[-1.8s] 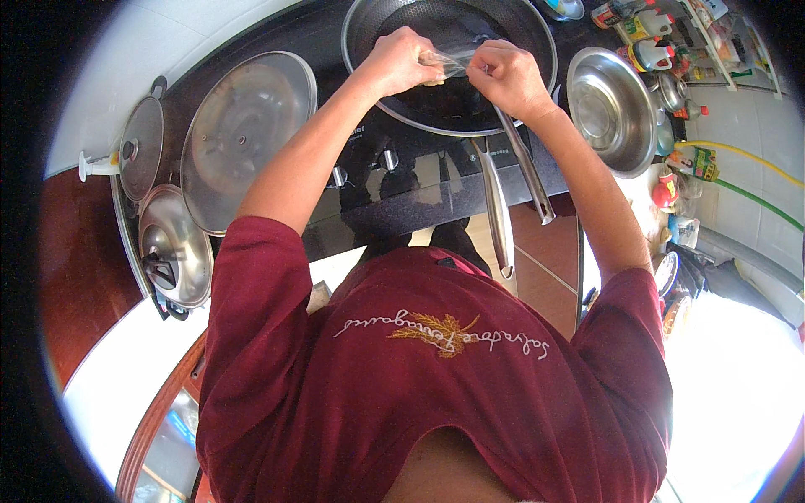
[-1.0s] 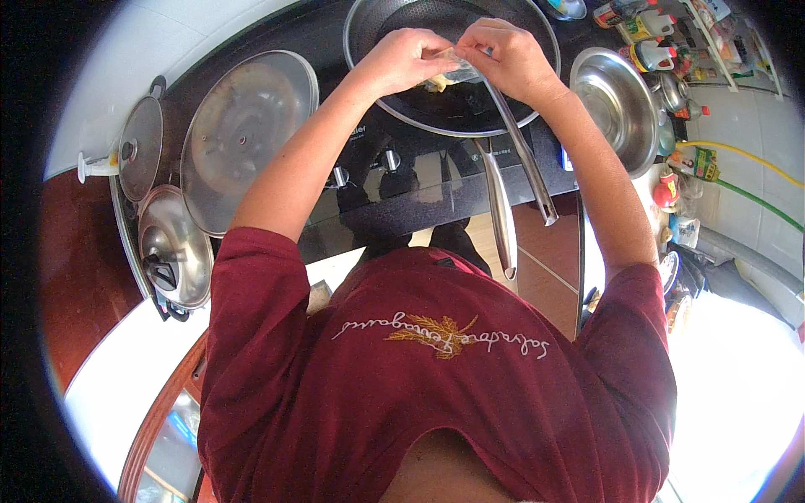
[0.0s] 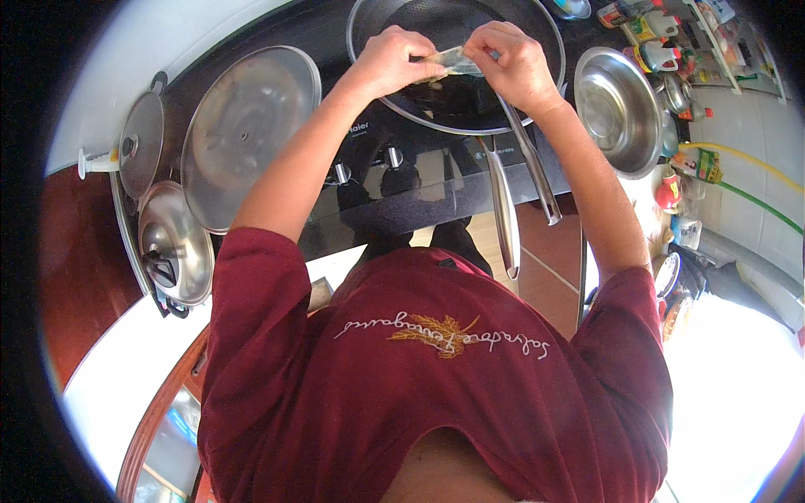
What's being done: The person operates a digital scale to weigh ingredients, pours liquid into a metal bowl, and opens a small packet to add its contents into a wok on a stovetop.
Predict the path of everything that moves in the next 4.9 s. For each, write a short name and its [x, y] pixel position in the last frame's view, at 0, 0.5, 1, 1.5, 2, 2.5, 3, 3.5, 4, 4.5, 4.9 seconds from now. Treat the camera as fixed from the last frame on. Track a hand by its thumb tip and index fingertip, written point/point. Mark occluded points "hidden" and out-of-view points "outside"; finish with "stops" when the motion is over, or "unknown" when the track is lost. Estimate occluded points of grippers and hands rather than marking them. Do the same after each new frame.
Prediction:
left hand: [437, 66]/[432, 59] [450, 57]/[444, 51] [446, 62]/[443, 56] [464, 46]/[458, 37] [450, 53]/[447, 46] [431, 62]/[428, 58] [444, 54]/[442, 48] [441, 53]/[438, 48] [440, 48]/[438, 40] [463, 53]/[455, 49] [442, 64]/[442, 57]

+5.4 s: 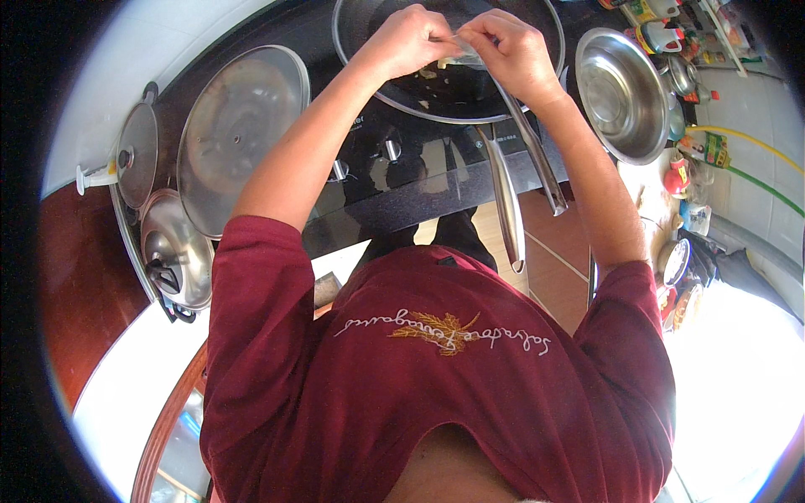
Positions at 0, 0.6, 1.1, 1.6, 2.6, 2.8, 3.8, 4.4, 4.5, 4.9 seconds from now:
small clear packet of chopped seasoning: [460, 55] [457, 52] [460, 56] [458, 52] [451, 32] [447, 30] [461, 36] [451, 36] stops
left hand: [463, 53]/[452, 48] [452, 57]/[443, 45] [464, 56]/[449, 49] [453, 66]/[447, 54] [431, 38]/[425, 37] [423, 39]/[419, 36] [438, 32]/[441, 24] [464, 56]/[449, 34] [468, 57]/[452, 32] [438, 37]/[439, 24]
right hand: [468, 37]/[468, 32] [471, 31]/[476, 31] [470, 28]/[472, 28] [467, 28]/[469, 28] [476, 44]/[481, 38] [468, 46]/[475, 38] [470, 18]/[470, 15] [454, 15]/[457, 15] [452, 14]/[455, 15] [449, 3]/[463, 22]

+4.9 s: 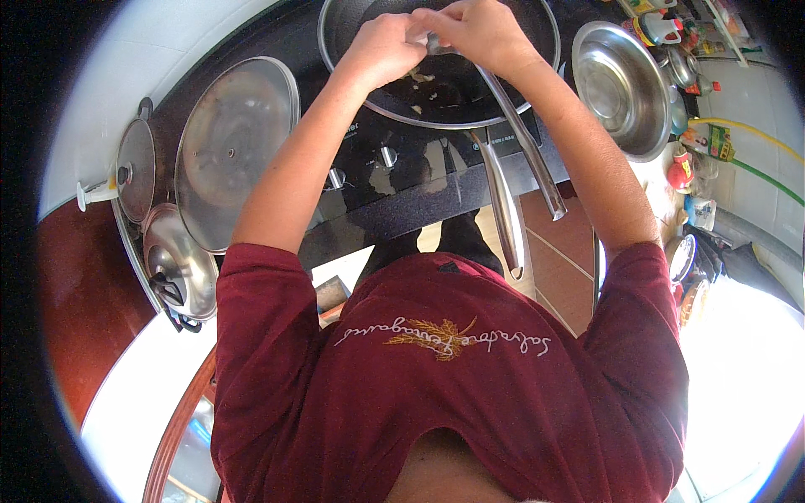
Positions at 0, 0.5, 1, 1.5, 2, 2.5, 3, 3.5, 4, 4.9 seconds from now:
small clear packet of chopped seasoning: [429, 43] [431, 39] [458, 29] [450, 24] [417, 17] [435, 3] [430, 13] [428, 19] outside [432, 4]
thin clear plastic strip: hidden [499, 47] [531, 63] [548, 74] [587, 106] [606, 126] [598, 130] [600, 131] stops
left hand: [421, 46]/[422, 32] [433, 32]/[440, 32] [456, 24]/[463, 24] [451, 9]/[451, 19] [414, 6]/[416, 1] outside outside/[420, 0] [425, 1]/[422, 3] outside outside
right hand: [426, 12]/[443, 29] [500, 25]/[501, 32] [538, 43]/[533, 48] [560, 55]/[550, 56] [601, 83]/[591, 80] [618, 106]/[609, 103] [611, 110]/[603, 107] [614, 112]/[605, 109] [618, 114]/[608, 112] [618, 116]/[609, 113]

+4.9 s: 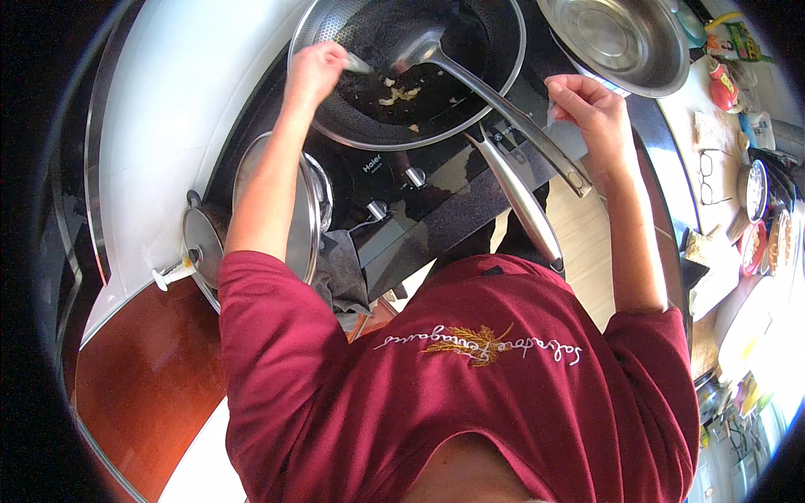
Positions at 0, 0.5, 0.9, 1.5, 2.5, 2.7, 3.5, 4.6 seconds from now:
thin clear plastic strip: [551, 114] [552, 111] [548, 112] [561, 110] [564, 111] [561, 110] [575, 110] [611, 189]
left hand: [340, 59]/[338, 56] [338, 63]/[343, 58] [329, 60]/[340, 52] [337, 62]/[347, 51] [344, 67]/[358, 60] [348, 65]/[360, 59] [325, 62]/[327, 61] [350, 62]/[349, 61]
right hand: [554, 85]/[550, 85] [554, 82]/[549, 83] [555, 84]/[549, 83] [565, 84]/[560, 85] [572, 85]/[566, 86] [569, 84]/[564, 85] [582, 89]/[578, 83] [621, 176]/[616, 169]

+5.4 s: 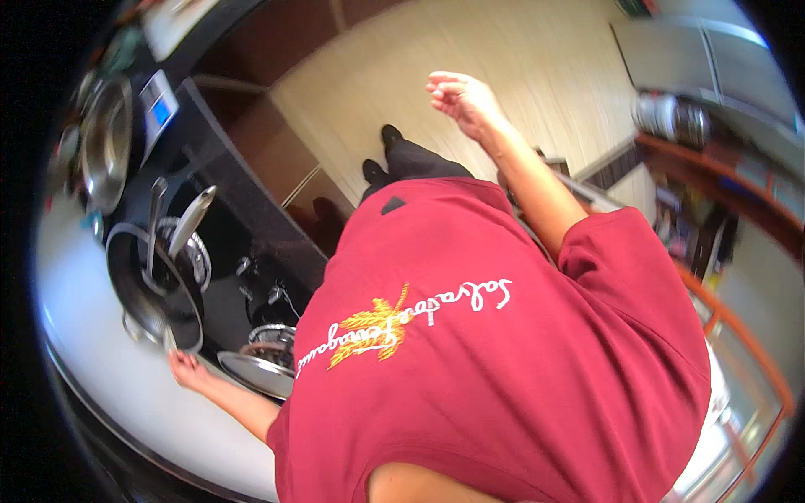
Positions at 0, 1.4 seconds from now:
small clear packet of chopped seasoning: [170, 340] [170, 363]
left hand: [171, 351]/[175, 353] [177, 376]/[176, 382]
right hand: [444, 88]/[437, 79] [613, 172]/[607, 167]

